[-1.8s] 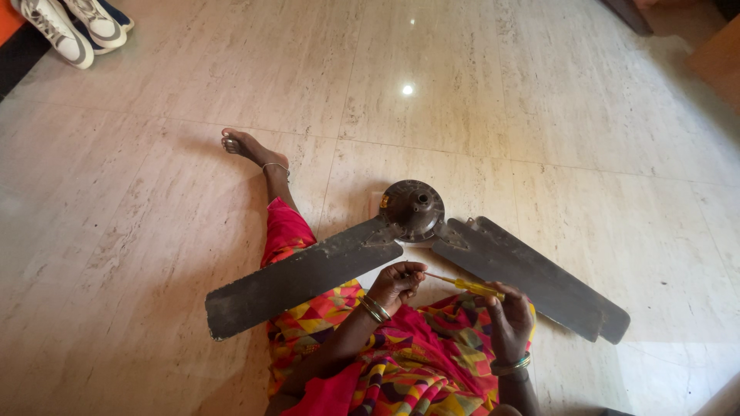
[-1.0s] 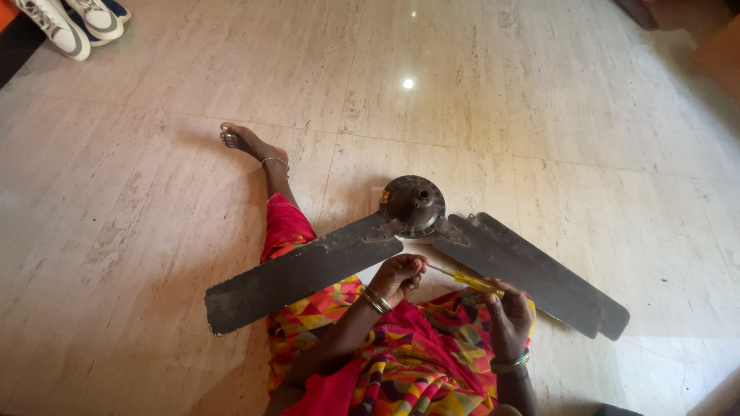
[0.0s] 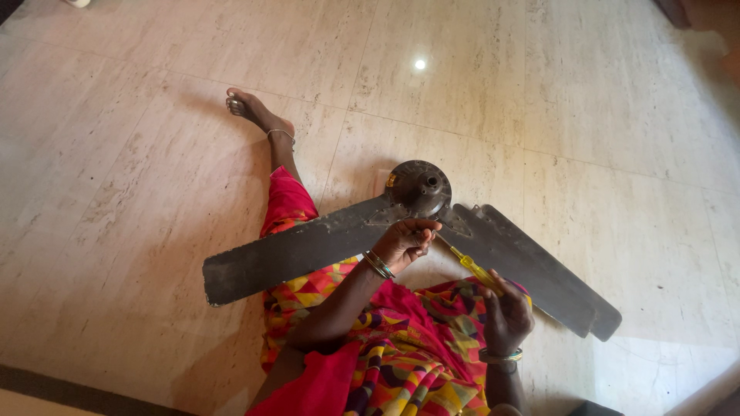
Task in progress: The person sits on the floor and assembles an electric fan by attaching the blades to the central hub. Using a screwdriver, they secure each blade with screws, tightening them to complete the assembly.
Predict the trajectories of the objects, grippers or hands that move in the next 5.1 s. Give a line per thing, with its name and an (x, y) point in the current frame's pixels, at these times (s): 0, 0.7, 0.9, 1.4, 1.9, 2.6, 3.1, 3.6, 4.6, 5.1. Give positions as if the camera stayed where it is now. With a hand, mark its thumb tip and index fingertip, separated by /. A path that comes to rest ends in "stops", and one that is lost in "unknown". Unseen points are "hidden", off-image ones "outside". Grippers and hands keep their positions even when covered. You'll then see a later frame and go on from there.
yellow-handled screwdriver: (467, 262) (447, 268) (446, 268) (439, 272) (442, 271) (440, 272) (452, 266) stops
left hand: (426, 234)/(437, 227) (422, 227)/(432, 229) (424, 228)/(424, 230) (422, 227)/(423, 229) (421, 229)/(422, 230) (421, 231)/(420, 233) (417, 221)/(429, 217) (421, 224)/(432, 221) (424, 230)/(433, 227) (431, 236)/(438, 233)
right hand: (488, 290)/(498, 280) (448, 290)/(462, 271) (445, 288)/(458, 267) (451, 287)/(426, 284) (451, 289)/(439, 274) (454, 288)/(430, 283) (455, 291)/(467, 269) (464, 286)/(475, 265) (453, 287)/(463, 268) (456, 286)/(466, 266)

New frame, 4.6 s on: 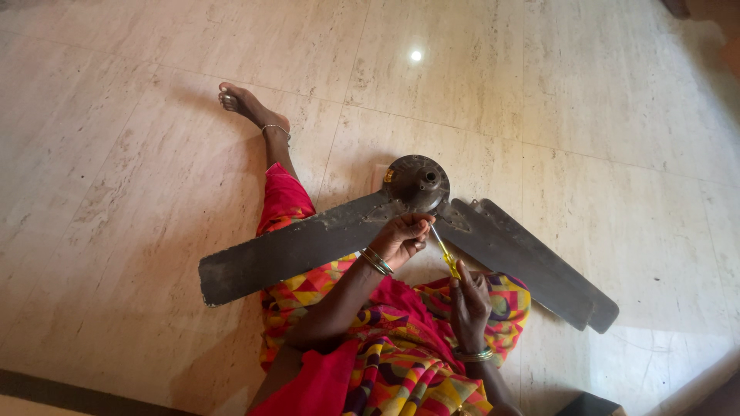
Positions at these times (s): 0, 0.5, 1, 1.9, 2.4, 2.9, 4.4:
yellow-handled screwdriver: (449, 259) (452, 257) (445, 263) (461, 295) (413, 248) (396, 242) (399, 250)
small metal screw: (429, 223) (436, 230) (424, 227) (399, 258) (390, 255) (386, 247) hidden
left hand: (422, 225)/(431, 222) (429, 231)/(436, 227) (416, 226)/(423, 227) (396, 257)/(400, 257) (388, 255)/(392, 255) (382, 247)/(387, 244) (386, 208)/(387, 220)
right hand: (452, 282)/(461, 262) (454, 280)/(465, 260) (452, 284)/(459, 263) (483, 270)/(464, 277) (409, 240)/(403, 241) (389, 226)/(390, 230) (391, 241)/(390, 243)

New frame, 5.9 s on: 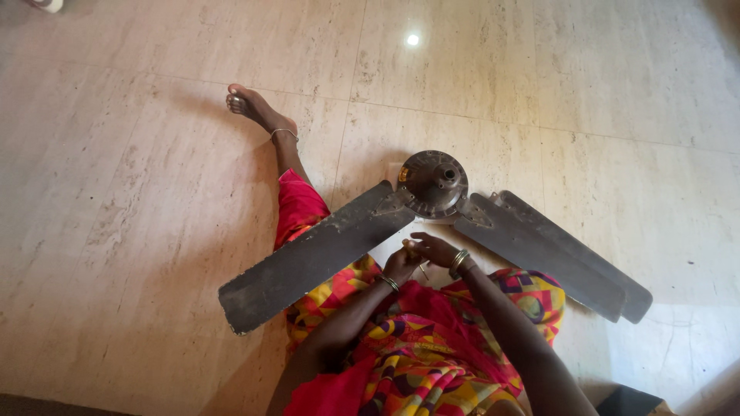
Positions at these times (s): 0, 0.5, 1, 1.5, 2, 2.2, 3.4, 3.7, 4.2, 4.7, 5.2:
yellow-handled screwdriver: (412, 248) (417, 259) (417, 259) (414, 259) (406, 254) (403, 252) (406, 247) (405, 246) (415, 256) (422, 261) (517, 218)
left hand: (426, 257)/(420, 258) (434, 266)/(417, 267) (435, 265)/(416, 265) (428, 267)/(414, 265) (426, 256)/(410, 261) (422, 252)/(409, 257) (408, 241)/(414, 251) (414, 246)/(416, 257) (423, 263)/(415, 262) (420, 272)/(411, 262) (394, 275)/(398, 270)
right hand: (416, 244)/(417, 240) (487, 267)/(484, 287) (463, 275)/(454, 291) (434, 261)/(448, 274) (438, 258)/(441, 256) (438, 270)/(443, 269) (421, 261)/(417, 255) (409, 272)/(409, 260) (407, 272)/(402, 258) (436, 263)/(431, 250) (537, 221)/(521, 216)

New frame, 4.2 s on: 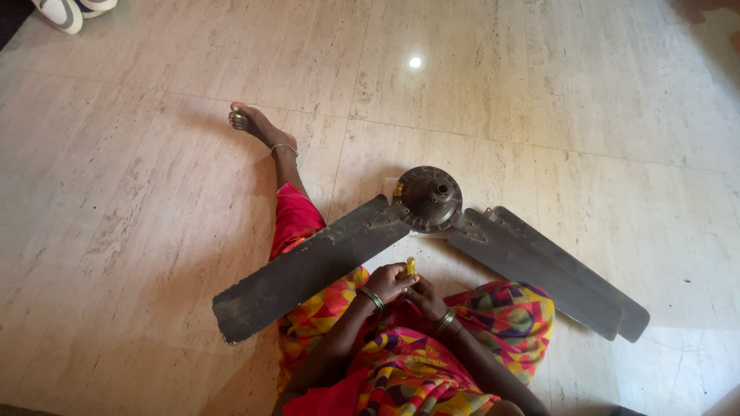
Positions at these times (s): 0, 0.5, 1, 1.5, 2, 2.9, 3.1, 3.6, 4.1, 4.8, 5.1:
yellow-handled screwdriver: (410, 270) (417, 275) (510, 234) (498, 230) (491, 229) (485, 234) (485, 234) (481, 234) (479, 235) (463, 248) (412, 242)
dark fan blade with chipped edges: (311, 268) (311, 268) (311, 268) (311, 268) (311, 268) (311, 268) (311, 268) (311, 268) (311, 268) (311, 268) (294, 256)
small metal screw: hidden hidden hidden (416, 291) (418, 297) (420, 298) (416, 288) (398, 244) (381, 204) (389, 204) (388, 205)
left hand: (418, 278)/(410, 277) (415, 287)/(406, 276) (390, 290)/(394, 284) (411, 287)/(415, 290) (413, 296)/(418, 295) (417, 299)/(420, 296) (412, 290)/(414, 288) (399, 269)/(400, 270) (381, 206)/(383, 204) (391, 200)/(381, 204) (390, 202)/(382, 205)
right hand: (402, 286)/(398, 273) (431, 277)/(426, 264) (530, 237)/(515, 232) (518, 230)/(504, 228) (512, 227)/(501, 227) (514, 226)/(500, 226) (512, 225)/(497, 225) (508, 224)/(493, 223) (506, 225)/(491, 226) (468, 230)/(459, 235) (398, 230)/(396, 236)

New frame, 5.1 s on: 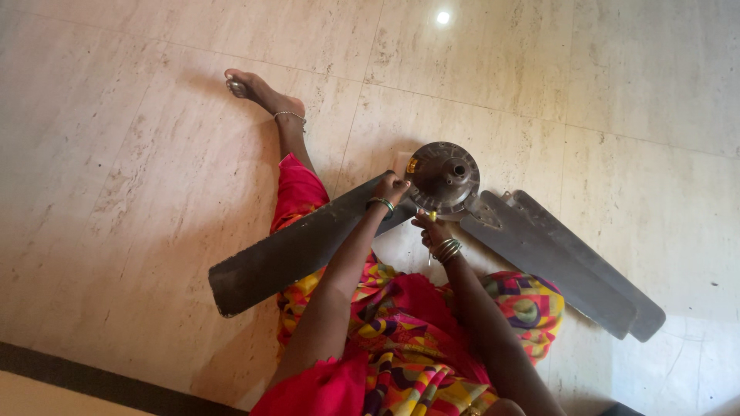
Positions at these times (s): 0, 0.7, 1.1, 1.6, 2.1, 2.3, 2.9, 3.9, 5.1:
dark fan blade with chipped edges: (311, 245) (306, 250) (307, 251) (307, 251) (307, 252) (308, 251) (309, 252) (306, 245) (291, 205)
small metal screw: (409, 184) (409, 177) (408, 176) hidden hidden hidden hidden hidden (378, 268)
left hand: (412, 181)/(403, 183) (412, 173)/(406, 175) (412, 175)/(407, 174) (412, 178)/(408, 176) (407, 174)/(407, 173) (409, 180)/(408, 177) (408, 178)/(407, 179) (415, 173)/(407, 173) (378, 270)/(378, 270)

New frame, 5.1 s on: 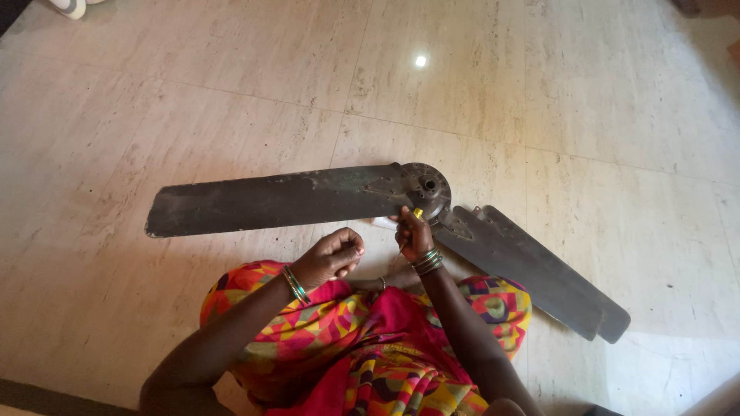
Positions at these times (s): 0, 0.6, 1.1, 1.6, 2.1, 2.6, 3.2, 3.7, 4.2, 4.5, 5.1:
yellow-handled screwdriver: (417, 216) (392, 233) (399, 233) (402, 240) (391, 260) (376, 259) (373, 257) (389, 232) stops
dark fan blade with chipped edges: (280, 200) (305, 228) (313, 228) (312, 231) (312, 231) (312, 231) (312, 231) (308, 231) (302, 229) (291, 235) (280, 229)
small metal screw: (360, 250) (383, 251) hidden hidden hidden hidden hidden hidden hidden hidden hidden
left hand: (360, 251)/(360, 253) (380, 252)/(387, 257) (367, 233)/(368, 252) (365, 242)/(370, 255) (363, 242)/(367, 253) (363, 240)/(364, 254) (371, 254)/(375, 247) (356, 243)/(361, 249) (334, 231)/(339, 245) (333, 227)/(338, 236) (344, 227)/(341, 233)
right hand: (405, 208)/(404, 217) (379, 226)/(375, 235) (387, 223)/(387, 232) (390, 229)/(389, 236) (387, 265)/(395, 270) (367, 268)/(366, 268) (372, 261)/(368, 250) (388, 234)/(386, 227) (384, 228)/(384, 225) (382, 228)/(381, 223) (380, 233)/(381, 229)

